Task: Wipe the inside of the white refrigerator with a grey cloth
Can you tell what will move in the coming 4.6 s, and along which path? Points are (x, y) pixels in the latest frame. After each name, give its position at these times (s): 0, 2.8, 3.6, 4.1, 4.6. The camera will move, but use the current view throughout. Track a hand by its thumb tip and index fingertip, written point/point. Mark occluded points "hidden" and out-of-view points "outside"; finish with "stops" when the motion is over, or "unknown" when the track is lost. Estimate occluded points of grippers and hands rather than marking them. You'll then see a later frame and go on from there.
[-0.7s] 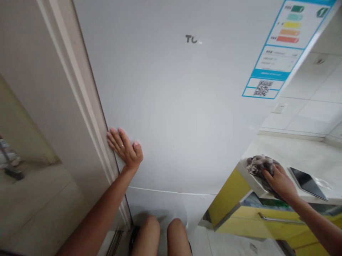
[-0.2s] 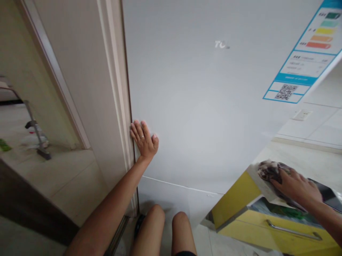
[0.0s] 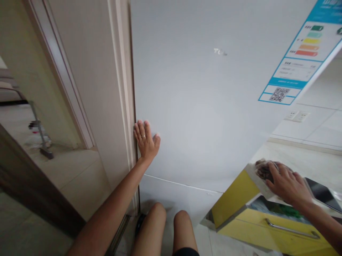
grey cloth: (264, 170) (280, 180) stops
left hand: (157, 135)/(145, 123) (149, 239)/(150, 214) (154, 244)/(154, 217) (142, 234)/(148, 213) (144, 228)/(150, 212)

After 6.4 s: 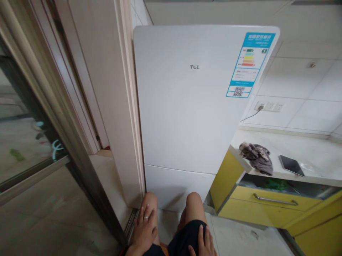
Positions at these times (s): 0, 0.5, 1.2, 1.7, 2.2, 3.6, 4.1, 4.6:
grey cloth: (257, 156) (257, 156) (257, 156) (257, 156) (257, 156) (257, 156) (251, 149) (251, 149)
left hand: (151, 230)/(154, 210) (150, 228)/(149, 209) (149, 217)/(140, 207) (148, 218)/(142, 207) (148, 216)/(141, 207) (148, 214)/(142, 206) unknown
right hand: (193, 243)/(199, 227) (194, 242)/(200, 226) (195, 243)/(202, 226) (195, 243)/(201, 226) (195, 244)/(202, 227) (248, 161)/(249, 152) (241, 149)/(254, 141) (246, 152)/(249, 149)

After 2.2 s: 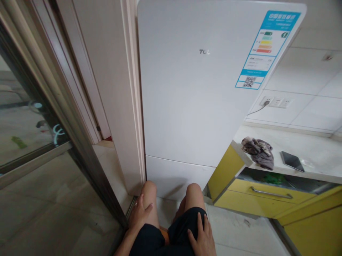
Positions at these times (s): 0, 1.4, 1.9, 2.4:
grey cloth: (259, 151) (259, 151) (252, 144) (253, 144)
right hand: (192, 229)/(199, 214) (250, 155)/(251, 146) (243, 144)/(256, 136) (248, 146)/(251, 144)

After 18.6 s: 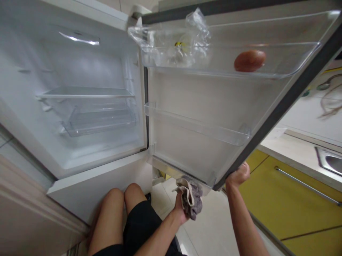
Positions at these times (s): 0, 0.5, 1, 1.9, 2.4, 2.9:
grey cloth: hidden hidden (146, 151) (201, 144) (220, 158) (239, 201)
white upper refrigerator door: (211, 103) (209, 103) (211, 103) (212, 100) (203, 96) (197, 98)

